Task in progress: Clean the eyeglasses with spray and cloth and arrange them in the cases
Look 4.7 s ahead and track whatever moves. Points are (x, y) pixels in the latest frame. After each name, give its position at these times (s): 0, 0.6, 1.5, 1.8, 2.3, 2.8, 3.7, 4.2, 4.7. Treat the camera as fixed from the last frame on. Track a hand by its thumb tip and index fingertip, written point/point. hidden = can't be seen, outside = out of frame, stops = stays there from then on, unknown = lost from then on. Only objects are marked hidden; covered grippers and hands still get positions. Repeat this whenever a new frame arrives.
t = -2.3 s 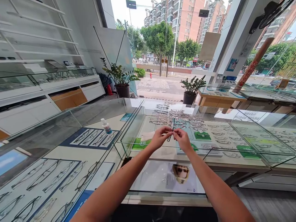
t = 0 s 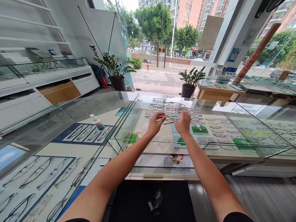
small white spray bottle: (98, 123) (98, 123) (98, 123) (99, 126) (131, 111) (151, 114) (157, 118) (159, 119) (126, 106)
left hand: (166, 117)/(164, 115) (166, 116)/(164, 115) (121, 116)/(113, 111) (106, 125)/(96, 123) (128, 101)/(134, 113) (148, 104)/(153, 117) (164, 113)/(160, 121) (167, 116)/(160, 123) (129, 106)/(127, 106)
right hand: (176, 119)/(177, 113) (169, 121)/(168, 115) (168, 122)/(168, 116) (168, 121)/(168, 116) (171, 118)/(169, 114) (170, 118)/(168, 120) (170, 117)/(165, 121) (172, 114)/(168, 117) (172, 115)/(168, 118)

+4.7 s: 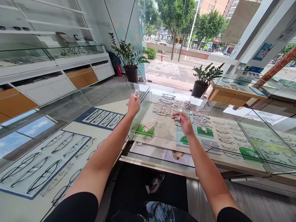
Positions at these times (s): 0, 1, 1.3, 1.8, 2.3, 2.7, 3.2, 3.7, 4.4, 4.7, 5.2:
thin-rimmed eyeglasses: (179, 117) (177, 117) (177, 116) (177, 116) (177, 117) (177, 117) (178, 117) (177, 117) (178, 116) (180, 114) (191, 80)
small white spray bottle: (136, 99) (106, 104) (106, 105) (106, 104) (106, 104) (106, 103) stops
beige cleaning cloth: (150, 126) (150, 126) (150, 126) (150, 126) (150, 126) (150, 126) (150, 126) (153, 123) (154, 108) (158, 103) (174, 80)
left hand: (139, 99)/(138, 98) (111, 106)/(105, 103) (110, 106)/(104, 103) (110, 106)/(104, 102) (110, 106)/(103, 102) (110, 106)/(103, 102) (111, 103)/(99, 99) (154, 127)/(152, 123) (157, 104)/(155, 106) (165, 98)/(162, 100) (172, 69)/(178, 76)
right hand: (179, 114)/(175, 116) (177, 114)/(173, 116) (177, 114)/(174, 116) (177, 114)/(173, 116) (177, 114)/(173, 116) (176, 114)/(173, 116) (178, 114)/(174, 116) (178, 115)/(175, 117) (179, 114)/(174, 116) (181, 112)/(177, 114) (196, 74)/(190, 76)

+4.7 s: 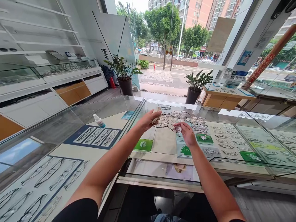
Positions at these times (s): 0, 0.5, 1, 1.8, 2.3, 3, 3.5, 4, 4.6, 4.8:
thin-rimmed eyeglasses: (179, 126) (187, 94) (181, 87) (191, 86) (183, 91) (190, 87) (178, 90) (175, 89) stops
beige cleaning cloth: (156, 118) (170, 95) (168, 91) (177, 94) (175, 102) (172, 96) (172, 90) (171, 88) (172, 86) (173, 86)
left hand: (163, 111)/(159, 113) (167, 84)/(173, 89) (169, 82)/(172, 87) (173, 89)/(175, 93) (179, 103)/(179, 104) (176, 93)/(176, 94) (169, 85)/(168, 88) (168, 82)/(166, 88) (173, 85)/(168, 85) (173, 85)/(170, 85)
right hand: (180, 124)/(176, 126) (190, 88)/(185, 90) (181, 87)/(176, 90) (191, 87)/(184, 90) (185, 90)/(179, 96) (192, 87)/(185, 92) (176, 92)/(172, 96) (171, 94)/(168, 98) stops

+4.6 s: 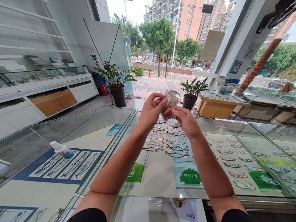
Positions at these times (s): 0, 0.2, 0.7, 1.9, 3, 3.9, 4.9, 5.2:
left hand: (170, 99)/(164, 99) (171, 100)/(167, 98) (174, 100)/(175, 104) (178, 108)/(174, 111) (176, 107)/(175, 108) (173, 101)/(170, 109) (180, 109)/(174, 110) (180, 110)/(174, 111)
right hand: (170, 109)/(165, 114) (171, 110)/(165, 116) (175, 109)/(170, 114) (174, 112)/(170, 119) (172, 115)/(169, 124) (172, 116)/(171, 126) (175, 112)/(171, 120) (174, 112)/(172, 121)

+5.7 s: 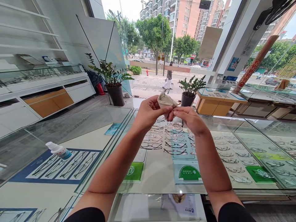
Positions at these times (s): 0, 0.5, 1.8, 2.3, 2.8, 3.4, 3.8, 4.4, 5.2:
thin-rimmed eyeglasses: (170, 106) (170, 107) (181, 99) (184, 98) (178, 102) (176, 103) (176, 103) (178, 100) (178, 100)
beige cleaning cloth: (166, 103) (167, 105) hidden (168, 106) (167, 110) (167, 114) (168, 112) (173, 112) (175, 114)
right hand: (172, 112)/(170, 121) (171, 114)/(170, 124) (182, 97)/(177, 100) (186, 98)/(179, 102) (179, 101)/(173, 106) (176, 102)/(171, 107) (178, 100)/(172, 106) (178, 101)/(171, 100) (179, 100)/(171, 99)

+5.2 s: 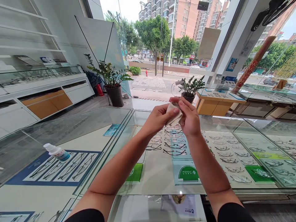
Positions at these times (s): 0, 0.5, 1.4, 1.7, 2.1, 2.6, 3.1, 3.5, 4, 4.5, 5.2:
thin-rimmed eyeglasses: (177, 101) (178, 100) (176, 101) (179, 103) (179, 102) (178, 101) (179, 101) (176, 101) (181, 101) (176, 102) (187, 101)
beige cleaning cloth: (174, 114) (173, 114) (172, 115) (177, 116) (175, 115) (172, 113) (176, 114) (172, 114) (178, 115) (170, 115) (146, 95)
left hand: (182, 108)/(177, 114) (182, 111)/(179, 110) (176, 103)/(172, 116) (181, 108)/(173, 118) (182, 116)/(172, 119) (180, 109)/(176, 113) (180, 114)/(172, 118) (182, 111)/(174, 115) (178, 109)/(172, 120) (179, 108)/(172, 114) (147, 87)/(149, 86)
right hand: (178, 101)/(170, 100) (179, 100)/(171, 99) (179, 102)/(167, 102) (181, 99)/(173, 104) (182, 99)/(175, 103) (178, 99)/(176, 106) (182, 98)/(181, 105) (177, 101)/(176, 107) (183, 100)/(181, 107) (176, 102)/(174, 108) (192, 97)/(188, 101)

